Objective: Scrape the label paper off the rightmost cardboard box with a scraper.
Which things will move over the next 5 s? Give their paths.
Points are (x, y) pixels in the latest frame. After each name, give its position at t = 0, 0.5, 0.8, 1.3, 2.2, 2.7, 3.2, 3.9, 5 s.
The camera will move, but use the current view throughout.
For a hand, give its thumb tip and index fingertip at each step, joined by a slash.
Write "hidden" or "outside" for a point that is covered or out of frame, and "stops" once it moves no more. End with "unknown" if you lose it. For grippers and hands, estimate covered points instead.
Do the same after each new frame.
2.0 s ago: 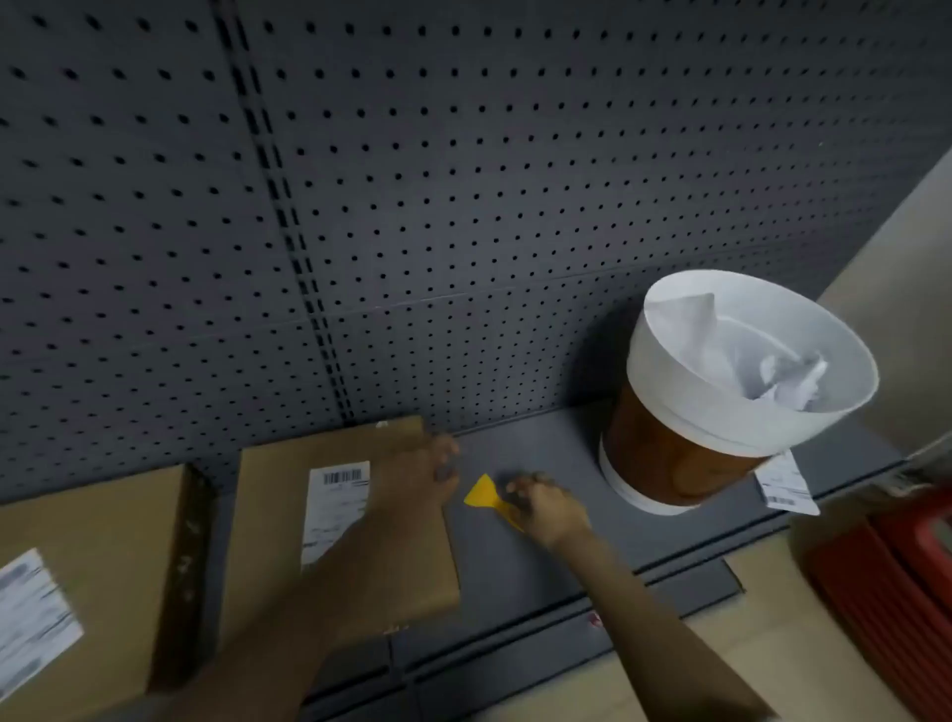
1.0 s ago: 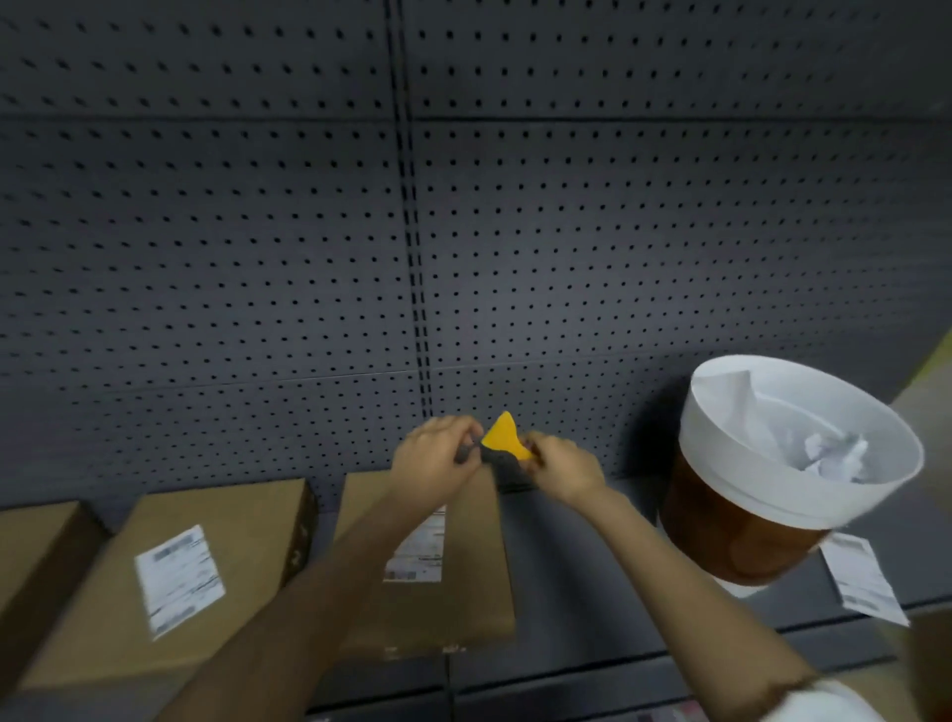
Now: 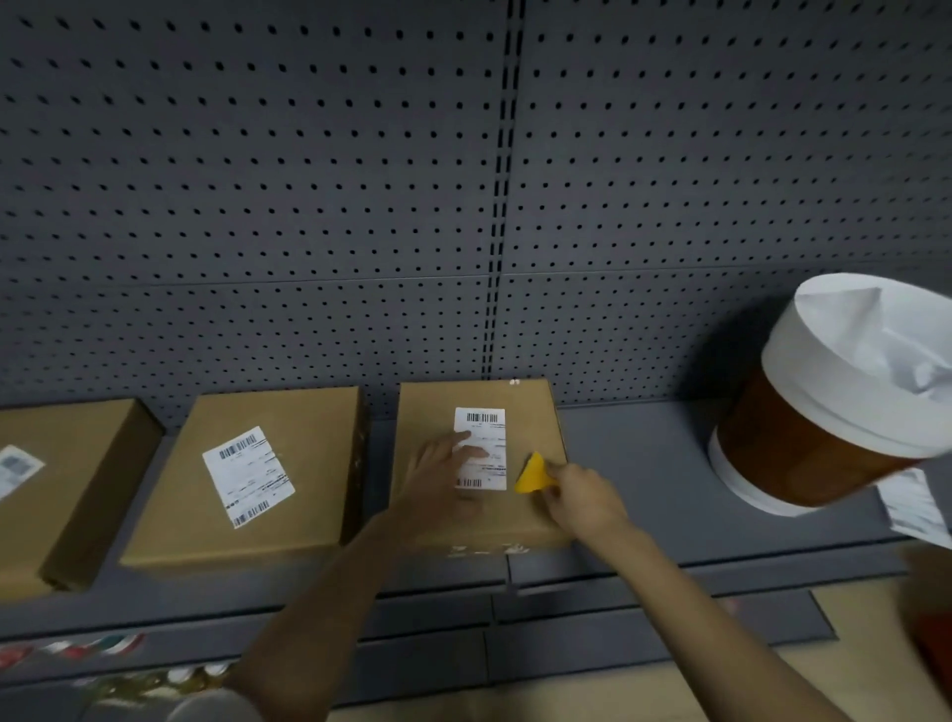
yellow plastic scraper: (535, 476) (524, 477) (543, 474) (542, 446) (509, 480) (511, 479) (509, 478) (508, 476) (486, 454)
left hand: (483, 501)/(484, 450) (492, 498)/(487, 458) (494, 497)/(489, 458) (494, 494)/(489, 460) (474, 455)/(470, 459) (475, 469)/(473, 465) (461, 442)/(461, 445) (462, 429)/(458, 427) (466, 432)/(460, 431)
right hand: (553, 489)/(547, 487) (534, 487)/(531, 482) (549, 486)/(549, 467) (553, 461)/(546, 444) (518, 482)/(526, 490) (521, 480)/(526, 487) (521, 478)/(530, 483) (521, 482)/(528, 482) (503, 462)/(509, 455)

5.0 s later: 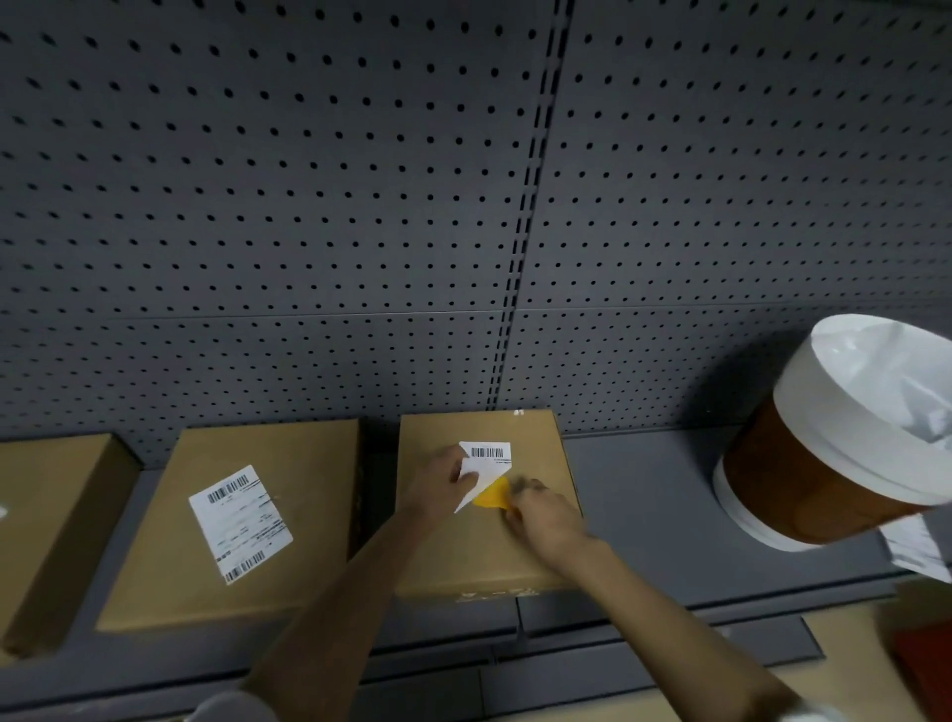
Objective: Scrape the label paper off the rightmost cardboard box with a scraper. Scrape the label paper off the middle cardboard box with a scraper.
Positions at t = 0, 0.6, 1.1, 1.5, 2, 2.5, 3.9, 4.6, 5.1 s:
yellow plastic scraper: (497, 496) (498, 495) (495, 499) (514, 513) (517, 515) (516, 514) (472, 457) (313, 521) (313, 519)
white barcode label: (483, 467) (482, 466) (480, 466) (474, 463) (477, 464) (481, 461) (327, 431) (132, 525) (243, 533)
left hand: (476, 472)/(469, 470) (465, 485)/(458, 463) (463, 485)/(459, 482) (457, 477)/(453, 460) (480, 484)/(452, 441) (469, 467)/(468, 468) (339, 441)/(319, 439) (125, 545)/(150, 512) (261, 542)/(261, 524)
right hand: (516, 506)/(521, 496) (510, 511)/(516, 505) (509, 518)/(516, 512) (529, 530)/(539, 532) (533, 534)/(543, 542) (531, 532)/(545, 540) (490, 475)/(475, 470) (322, 528)/(316, 527) (319, 534)/(319, 522)

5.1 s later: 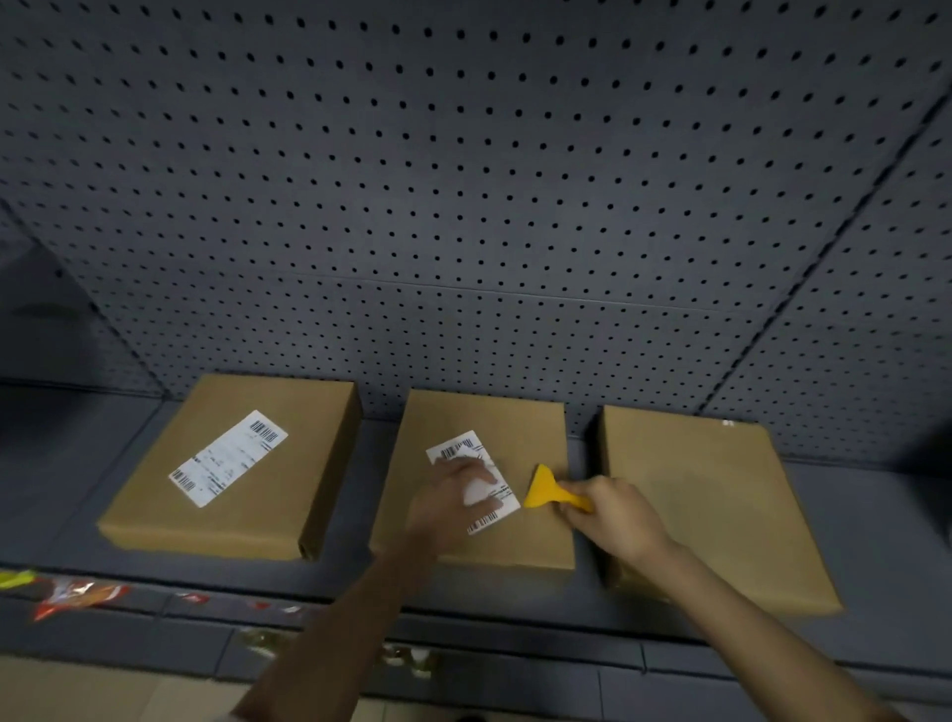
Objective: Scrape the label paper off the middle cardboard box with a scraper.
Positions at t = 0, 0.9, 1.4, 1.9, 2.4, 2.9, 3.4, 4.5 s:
yellow plastic scraper: (550, 490) (542, 491) (574, 471) (541, 489) (548, 497) (546, 500) (542, 495) (552, 498)
left hand: (500, 502)/(493, 485) (507, 513)/(501, 480) (495, 520)/(493, 481) (504, 529)/(493, 481) stops
right hand: (561, 505)/(552, 495) (554, 500)/(552, 505) (592, 487)/(582, 467) (554, 499)/(552, 496) (556, 514)/(551, 500) (559, 509)/(558, 511) (556, 502)/(552, 498) (559, 504)/(557, 491)

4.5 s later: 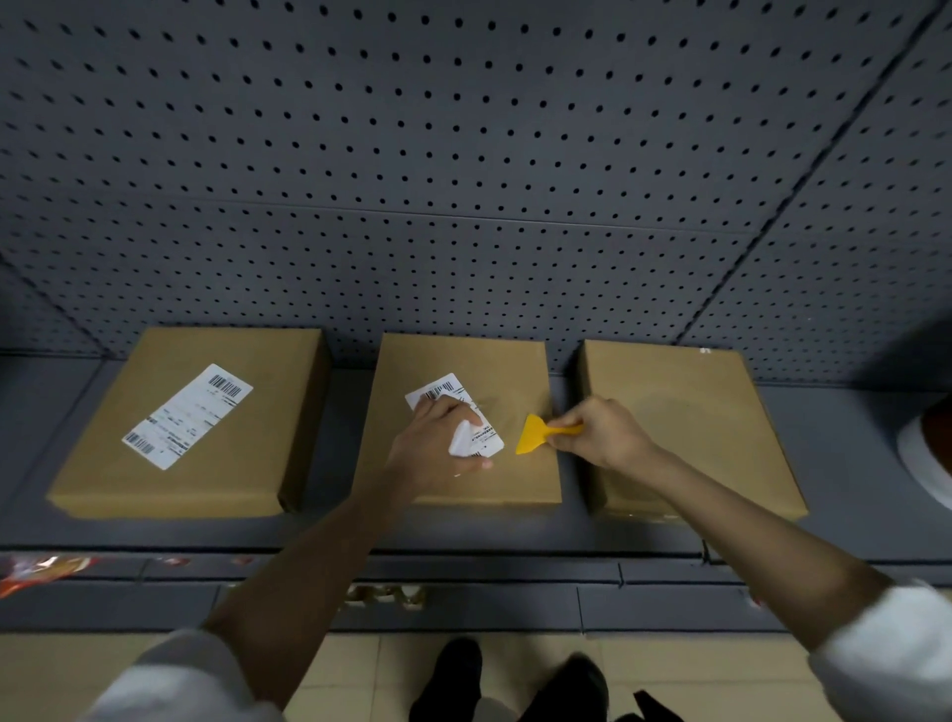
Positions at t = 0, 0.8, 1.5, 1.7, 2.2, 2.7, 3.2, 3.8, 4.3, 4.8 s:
yellow plastic scraper: (538, 433) (511, 423) (519, 411) (544, 430) (543, 434) (544, 434) (542, 434) (543, 437) stops
left hand: (491, 465)/(478, 422) (492, 466)/(476, 422) (492, 461)/(478, 423) (502, 447)/(482, 417) (508, 444)/(502, 435) (483, 441)/(495, 440) (505, 440)/(495, 433) (480, 424)/(475, 429) (497, 451)/(478, 423) (470, 435)/(465, 432)
right hand: (546, 439)/(543, 427) (521, 428)/(518, 419) (530, 418)/(526, 409) (553, 434)/(551, 425) (551, 442)/(548, 433) (551, 441)/(549, 431) (550, 438)/(547, 430) (552, 442)/(553, 433) (550, 442)/(552, 434) (556, 448)/(558, 438)

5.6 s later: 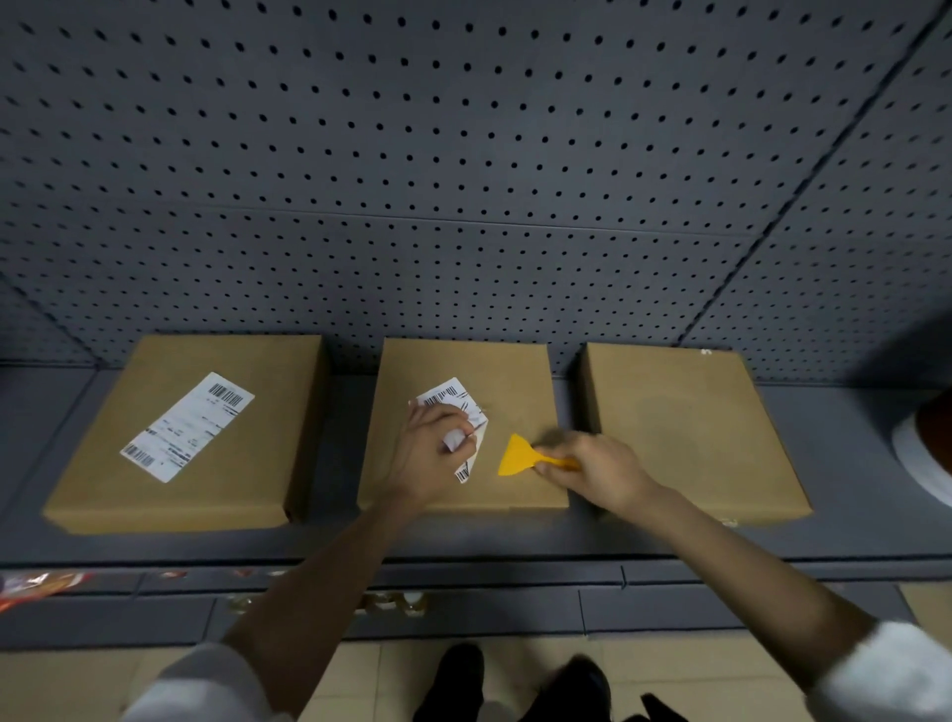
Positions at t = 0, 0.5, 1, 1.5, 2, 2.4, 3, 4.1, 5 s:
yellow plastic scraper: (525, 456) (492, 452) (484, 448) (502, 461) (483, 449) (486, 433) (498, 437) (485, 410) (476, 408)
white barcode label: (457, 418) (456, 414) (455, 419) (448, 417) (443, 408) (445, 407) (440, 402) (446, 396) (439, 400)
left hand: (471, 436)/(470, 436) (463, 425)/(466, 429) (450, 423)/(457, 400) (469, 466)/(460, 418) (432, 413)/(447, 408) (443, 409)/(448, 408) (449, 418)/(408, 366) (455, 401)/(444, 404) (440, 394)/(427, 396)
right hand: (536, 464)/(533, 459) (505, 459)/(505, 452) (496, 463)/(494, 444) (519, 482)/(521, 461) (497, 462)/(503, 449) (494, 443)/(501, 438) (515, 465)/(508, 428) (498, 416)/(502, 412) (487, 415)/(492, 416)

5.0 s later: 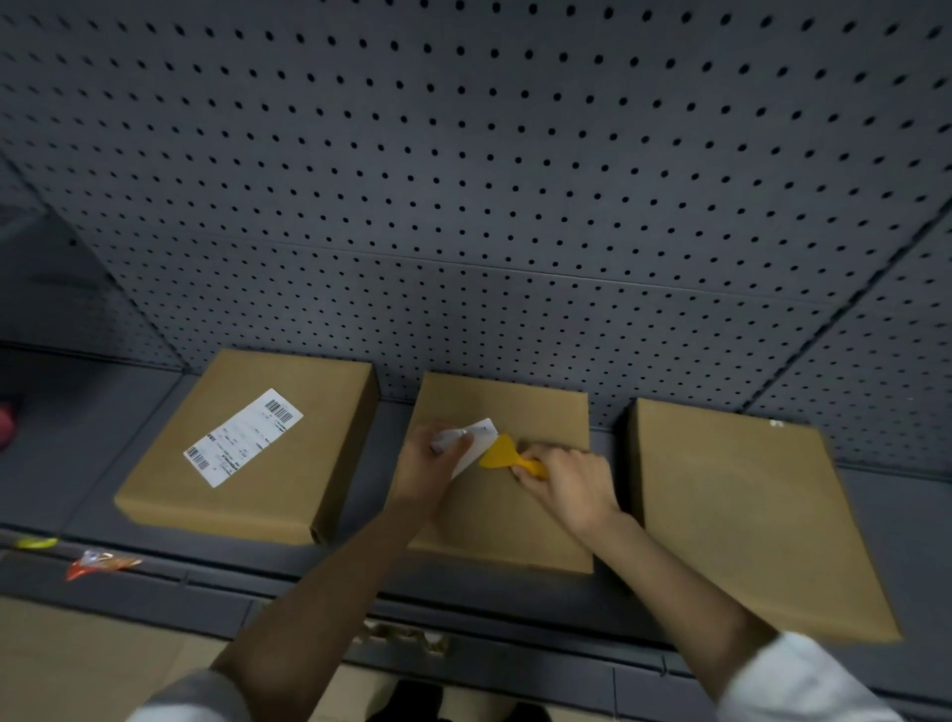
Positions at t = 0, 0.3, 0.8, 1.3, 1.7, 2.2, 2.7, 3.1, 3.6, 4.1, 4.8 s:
yellow plastic scraper: (507, 456) (505, 454) (508, 468) (519, 478) (527, 480) (508, 455) (498, 446) (532, 450) (527, 465) (521, 462) (498, 446)
left hand: (472, 437)/(460, 437) (476, 444)/(441, 375) (474, 462)/(467, 441) (469, 450)/(463, 438) (472, 444)/(463, 436) (464, 437)/(458, 433) (459, 428)/(456, 425) (453, 431)/(452, 423) (469, 426)/(450, 422) (469, 438)/(449, 428) (455, 427)/(447, 422)
right hand: (517, 465)/(523, 466) (514, 465)/(521, 464) (513, 482)/(521, 481) (523, 492)/(535, 490) (531, 490)/(542, 490) (514, 468)/(528, 467) (502, 459)/(517, 461) (539, 465)/(545, 466) (533, 480)/(542, 479) (525, 475)/(534, 472) (505, 460)/(514, 461)

